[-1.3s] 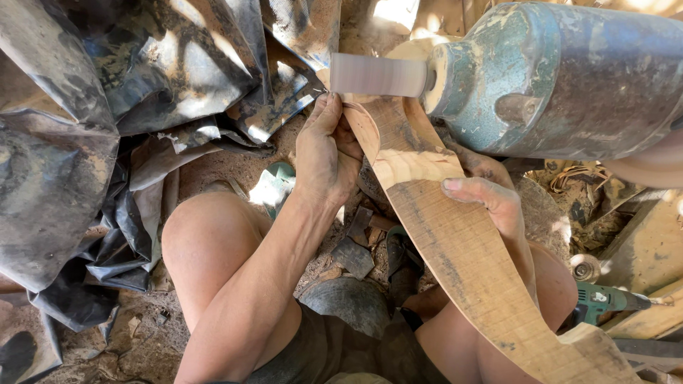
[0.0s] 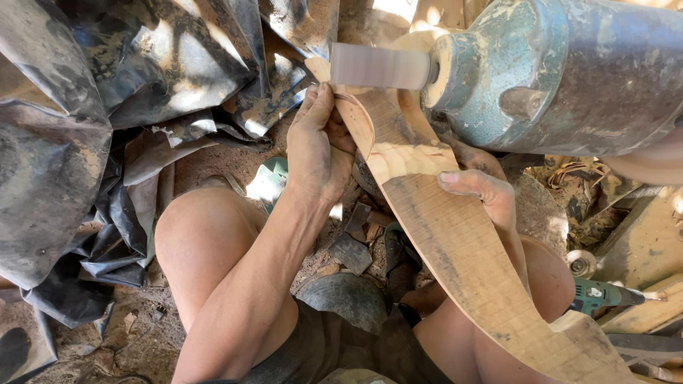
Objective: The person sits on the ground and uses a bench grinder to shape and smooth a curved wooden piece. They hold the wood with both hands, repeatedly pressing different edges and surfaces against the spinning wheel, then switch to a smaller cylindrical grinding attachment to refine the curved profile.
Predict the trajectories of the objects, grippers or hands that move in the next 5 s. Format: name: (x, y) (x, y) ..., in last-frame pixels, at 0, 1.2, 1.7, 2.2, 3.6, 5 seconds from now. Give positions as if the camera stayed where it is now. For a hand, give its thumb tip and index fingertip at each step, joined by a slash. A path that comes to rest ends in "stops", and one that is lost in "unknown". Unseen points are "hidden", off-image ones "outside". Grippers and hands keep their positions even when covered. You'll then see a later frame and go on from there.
curved carved wooden piece: (432, 213) (445, 210) (452, 203) (425, 200) (412, 188) (399, 189)
left hand: (320, 85)/(330, 93) (329, 86)/(336, 96) (324, 91)/(334, 96) (295, 89)/(308, 96) (300, 47)/(331, 56) (289, 47)/(323, 49)
right hand: (455, 177)/(443, 158) (458, 178)/(447, 152) (473, 182)/(398, 153) (445, 184)/(378, 153) (424, 176)/(387, 136) (409, 177)/(375, 143)

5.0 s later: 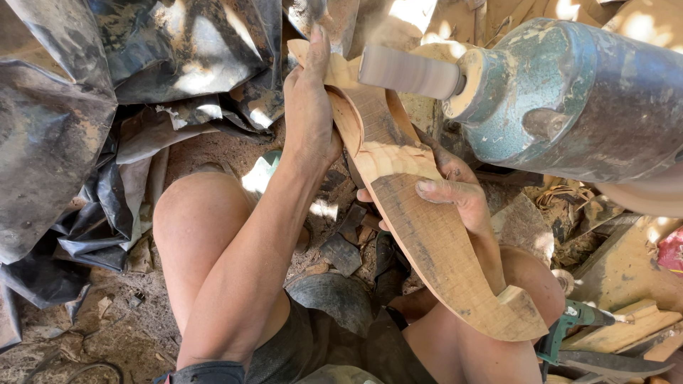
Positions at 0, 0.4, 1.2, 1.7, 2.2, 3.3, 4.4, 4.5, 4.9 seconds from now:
curved carved wooden piece: (408, 195) (406, 194) (396, 202) (395, 197) (395, 197) (356, 216) (246, 131) (235, 91) outside
left hand: (315, 43)/(344, 49) (311, 42)/(339, 50) (303, 48)/(349, 68) (299, 43)/(342, 54) (303, 45)/(341, 55) (315, 119)/(327, 103) (302, 167)/(298, 144) (277, 113)/(283, 104) (336, 15)/(345, 24)
right hand: (422, 185)/(388, 148) (421, 183)/(389, 145) (408, 198)/(381, 152) (408, 194)/(380, 137) (409, 195)/(382, 135) (363, 211)/(361, 163) (358, 157)/(353, 147) (340, 170)/(338, 145) (384, 157)/(374, 133)

